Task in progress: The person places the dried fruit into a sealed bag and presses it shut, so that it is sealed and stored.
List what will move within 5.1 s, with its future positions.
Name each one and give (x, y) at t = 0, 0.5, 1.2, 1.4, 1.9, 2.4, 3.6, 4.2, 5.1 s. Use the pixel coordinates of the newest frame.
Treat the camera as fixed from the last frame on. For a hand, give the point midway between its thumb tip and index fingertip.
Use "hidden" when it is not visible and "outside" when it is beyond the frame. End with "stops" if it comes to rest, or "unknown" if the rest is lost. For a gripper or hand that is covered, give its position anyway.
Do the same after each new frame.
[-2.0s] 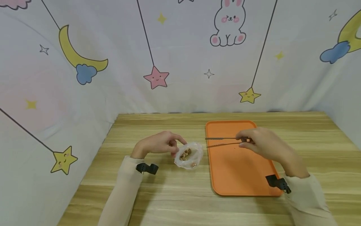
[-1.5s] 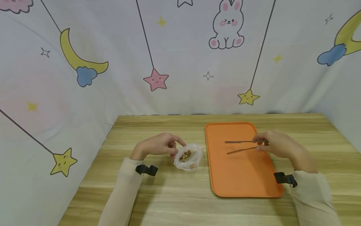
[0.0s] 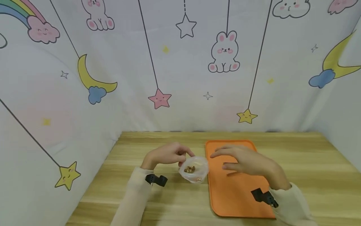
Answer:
clear zip bag with dried fruit: (194, 169) (200, 166) (202, 149) (204, 149) (208, 142) (209, 137) (217, 132) (220, 127) (215, 129)
left hand: (186, 157) (193, 152) (194, 137) (192, 136) (189, 144) (187, 140) (185, 145) (182, 144) (180, 146)
right hand: (211, 162) (209, 167) (212, 146) (213, 145) (219, 137) (225, 131) (242, 117) (255, 109) (247, 113)

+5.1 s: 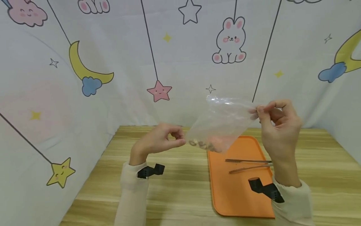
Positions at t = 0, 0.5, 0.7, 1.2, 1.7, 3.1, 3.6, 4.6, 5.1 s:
clear zip bag with dried fruit: (220, 124) (218, 127) (219, 136) (214, 138) (208, 140) (189, 113) (193, 111) (205, 146) (203, 149)
left hand: (181, 143) (184, 144) (186, 139) (189, 129) (186, 127) (154, 108) (148, 108) (180, 127) (179, 130)
right hand: (256, 108) (250, 110) (241, 113) (232, 116) (230, 116) (218, 125) (232, 122) (223, 131) (221, 131)

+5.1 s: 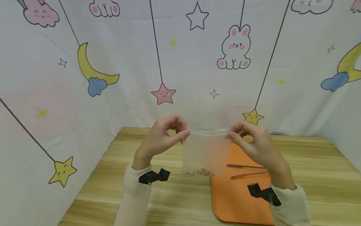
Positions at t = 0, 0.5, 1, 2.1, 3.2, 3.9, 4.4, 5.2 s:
clear zip bag with dried fruit: (206, 153) (211, 151) (204, 157) (205, 164) (207, 163) (207, 164) stops
left hand: (184, 132) (191, 139) (191, 140) (202, 148) (200, 146) (201, 145) stops
right hand: (225, 135) (224, 134) (217, 139) (207, 148) (209, 147) (209, 147) (205, 147) (205, 146)

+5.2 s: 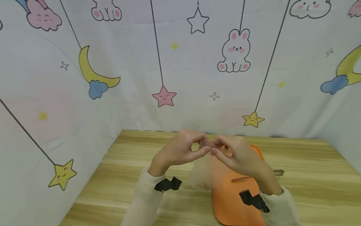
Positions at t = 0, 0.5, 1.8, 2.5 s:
clear zip bag with dried fruit: (206, 168) (205, 166) (205, 158) (194, 180)
left hand: (204, 149) (202, 150) (182, 146) (177, 154)
right hand: (206, 149) (208, 149) (225, 147) (204, 155)

